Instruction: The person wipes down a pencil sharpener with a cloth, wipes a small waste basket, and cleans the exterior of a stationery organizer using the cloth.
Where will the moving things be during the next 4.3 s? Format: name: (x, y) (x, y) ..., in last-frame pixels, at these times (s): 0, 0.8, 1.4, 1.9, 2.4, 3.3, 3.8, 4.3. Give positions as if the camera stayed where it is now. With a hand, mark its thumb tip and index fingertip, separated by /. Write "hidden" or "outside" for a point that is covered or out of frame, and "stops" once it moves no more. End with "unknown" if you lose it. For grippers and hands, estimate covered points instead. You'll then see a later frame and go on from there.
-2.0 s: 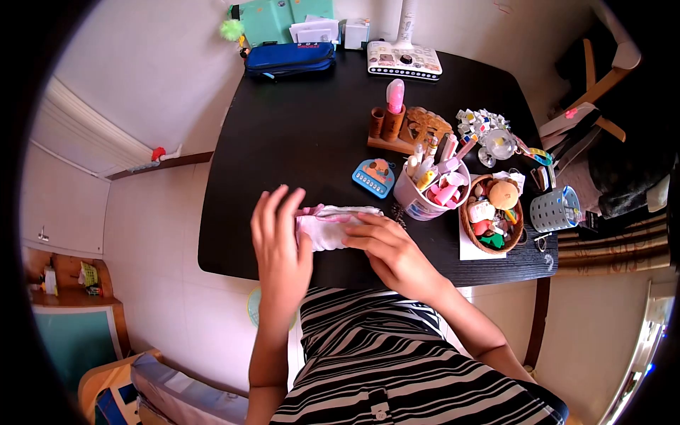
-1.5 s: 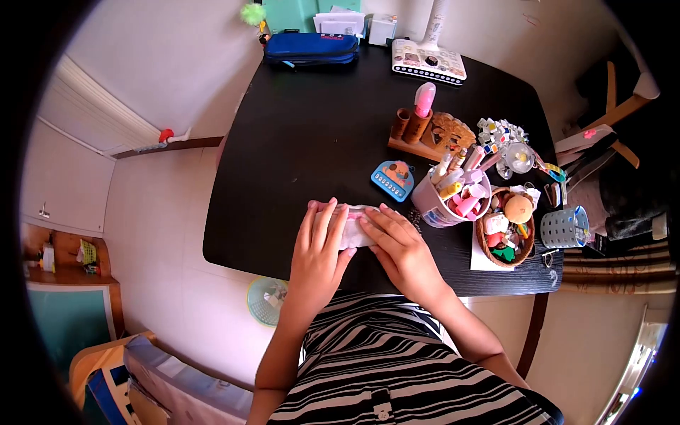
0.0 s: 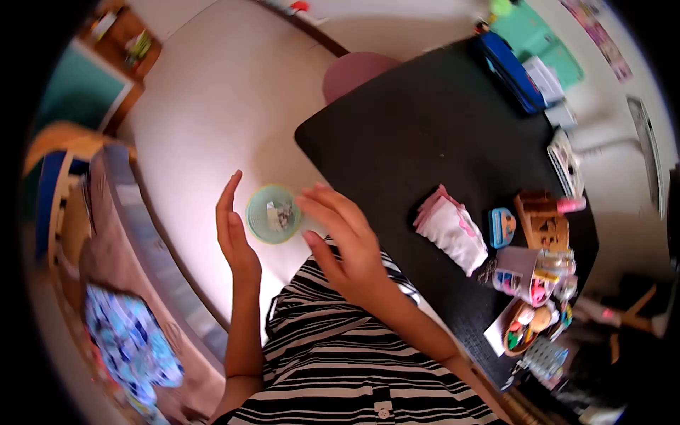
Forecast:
green waste basket with yellow rim: (274, 214) (274, 214) (274, 214) (253, 203) (248, 208) (354, 249) (356, 248) (357, 241)
left hand: (231, 211)/(231, 175) (258, 245)/(255, 243) (271, 240)/(265, 237) (248, 236)/(244, 233) (223, 236)/(221, 229) (304, 242)/(305, 224) (304, 240)/(308, 217) (311, 225)/(315, 202)
right hand: (306, 235)/(301, 200) (286, 213)/(292, 199) (299, 216)/(301, 200) (286, 206)/(290, 193) (288, 232)/(300, 213) (382, 286)/(402, 268) (454, 273)/(473, 246) (443, 251)/(461, 220)

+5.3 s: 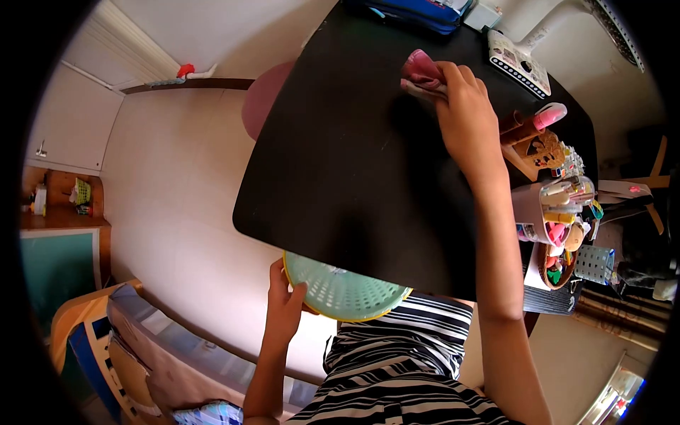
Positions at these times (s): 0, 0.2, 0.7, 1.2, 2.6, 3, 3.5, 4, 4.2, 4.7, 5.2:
pink and white cloth: (424, 76) (423, 68) (407, 72) (361, 102) (425, 190) (340, 304) (412, 175) (339, 307) (336, 297) (285, 285) (297, 263)
green waste basket with yellow rim: (345, 283) (345, 289) (346, 294) (346, 288) (352, 281) (354, 283) (357, 282) (349, 281) (335, 279) (298, 270) (298, 258)
left hand: (302, 284)/(292, 258) (303, 284)/(291, 258) (304, 285)/(292, 251) (304, 280)/(295, 255) (305, 297)/(296, 271) (311, 295)/(302, 268) (312, 302)/(303, 276) (303, 312)/(292, 285) (292, 317)/(280, 293) (277, 312)/(264, 298) (293, 290)/(283, 286)
right hand: (442, 96)/(438, 68) (436, 89)/(435, 63) (420, 86)/(416, 63) (384, 120)/(371, 92) (449, 215)/(436, 184) (369, 315)/(350, 293) (434, 198)/(424, 172) (364, 314)/(343, 295) (338, 305)/(330, 279) (276, 281)/(275, 270) (298, 267)/(291, 257)

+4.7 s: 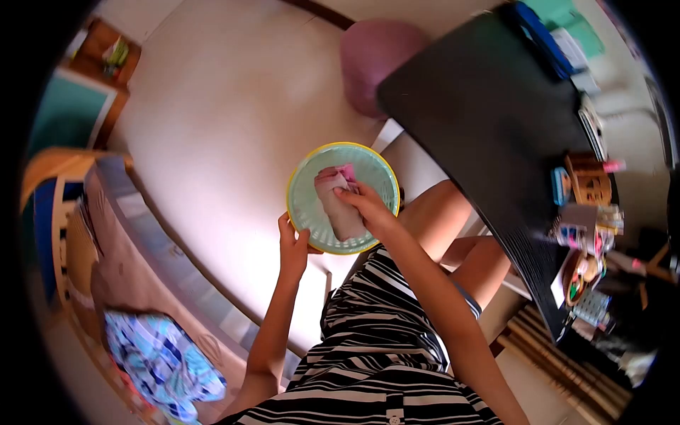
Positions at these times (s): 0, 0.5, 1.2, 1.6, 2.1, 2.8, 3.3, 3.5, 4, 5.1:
pink and white cloth: (339, 201) (331, 194) (332, 195) (316, 187) (314, 190) (539, 217) (551, 218) (550, 214) (579, 229) (573, 222)
green waste basket with yellow rim: (343, 198) (325, 194) (317, 197) (313, 192) stops
lilac stationery organizer with pens: (580, 227) (580, 227) (580, 227) (580, 227) (580, 227) (580, 227) (580, 227) (580, 227) (580, 227) (596, 229)
left hand: (306, 230)/(295, 210) (310, 222)/(298, 215) (307, 223)/(293, 220) (308, 195)/(304, 186) (298, 200)/(285, 181) (520, 212)/(522, 177) (542, 207)/(544, 181) (543, 204)/(544, 183) (557, 229)/(576, 211) (572, 260)/(602, 218)
right hand: (336, 190)/(331, 182) (333, 199)/(328, 186) (335, 197)/(332, 185) (317, 188)/(317, 178) (315, 203)/(315, 174) (533, 227)/(532, 196) (548, 230)/(546, 206) (542, 229)/(544, 205) (556, 256)/(565, 232) (591, 242)/(613, 228)

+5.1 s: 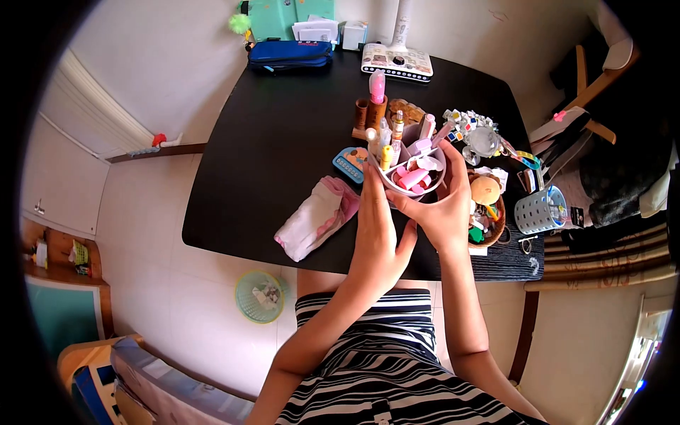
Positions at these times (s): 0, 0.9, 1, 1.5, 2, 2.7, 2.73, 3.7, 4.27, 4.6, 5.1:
pink and white cloth: (317, 218) (317, 218) (317, 218) (317, 218) (305, 217) (297, 214) (296, 214) (301, 161) (249, 190) (272, 215) (267, 220)
lilac stationery organizer with pens: (409, 166) (250, 178) (249, 180) (251, 184) (248, 185) (249, 183) (249, 184) (248, 187) (244, 192) stops
left hand: (408, 221)/(369, 164) (273, 222)/(217, 186) (269, 221)/(218, 186) (256, 220)/(216, 196) (276, 198)/(222, 184) (278, 193)/(226, 180) (277, 194)/(225, 179) (239, 206)/(239, 176) (230, 212)/(238, 180) (228, 209)/(242, 179) (221, 209)/(237, 180)
right hand: (386, 195)/(433, 140) (234, 210)/(264, 155) (232, 210)/(264, 156) (287, 229)/(282, 183) (314, 243)/(294, 212) (314, 234)/(294, 210) (313, 233)/(295, 209) (296, 170)/(305, 133) (278, 192)/(246, 180) (295, 219)/(266, 207) (296, 220)/(262, 207)

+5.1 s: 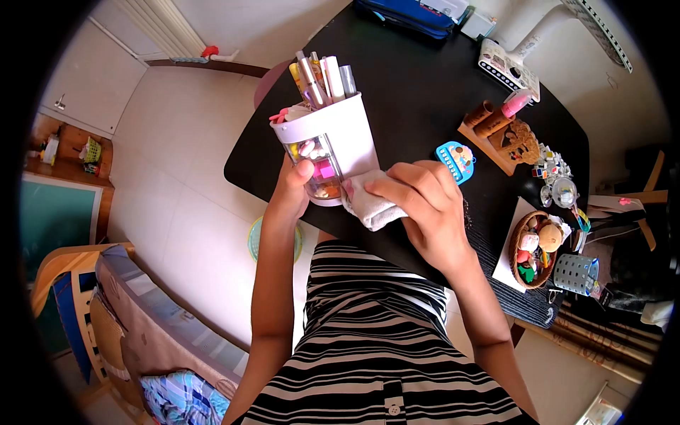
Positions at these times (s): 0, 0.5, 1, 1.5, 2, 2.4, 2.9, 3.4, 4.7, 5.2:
pink and white cloth: (371, 200) (358, 137) (374, 156) (376, 190) (395, 182) (405, 188) (425, 189) stops
lilac stationery organizer with pens: (328, 146) (334, 149) (332, 147) (332, 141) (326, 133) (311, 129) (311, 124) (314, 123) (331, 129) (331, 132)
left hand: (304, 161)/(316, 125) (310, 169)/(323, 126) (328, 164)/(329, 120) (324, 161)/(317, 122) (326, 151)/(309, 116) (332, 142)/(290, 109) (340, 142)/(292, 110) (348, 141)/(293, 107) (366, 157)/(292, 107) (365, 165)/(282, 113)
right hand: (395, 207)/(372, 183) (380, 145)/(360, 115) (394, 168)/(374, 136) (395, 204)/(380, 175) (401, 201)/(397, 166) (388, 159)/(393, 134) (318, 148)/(325, 129) (332, 140)/(336, 129) (350, 158)/(351, 148) (370, 169)/(380, 155)

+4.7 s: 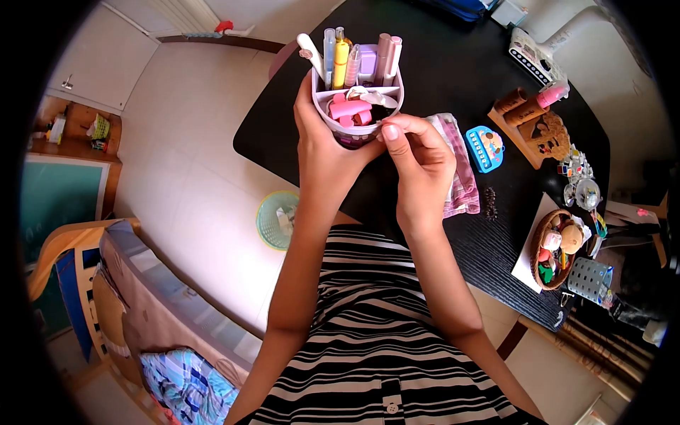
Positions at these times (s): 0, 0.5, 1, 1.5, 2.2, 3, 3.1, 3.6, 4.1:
pink and white cloth: (458, 170) (458, 170) (458, 170) (442, 162) (429, 175) (397, 125) (387, 120) (370, 154) (365, 186)
lilac stationery organizer with pens: (356, 99) (357, 102) (350, 93) (347, 102) (329, 113) (333, 120) stops
left hand: (394, 132)/(313, 73) (392, 141)/(302, 78) (379, 133)/(319, 74) (373, 138)/(313, 73) (319, 121)/(298, 92) (331, 134)/(316, 91) (329, 133)/(317, 91) (322, 126)/(315, 90) (314, 123)/(316, 89)
right hand: (378, 131)/(380, 119) (401, 144)/(415, 129) (414, 149)/(421, 112) (437, 165)/(464, 143) (429, 185)/(434, 137) (405, 136)/(393, 85) (397, 129)/(376, 86) (390, 165)/(371, 136) (380, 200)/(362, 183)

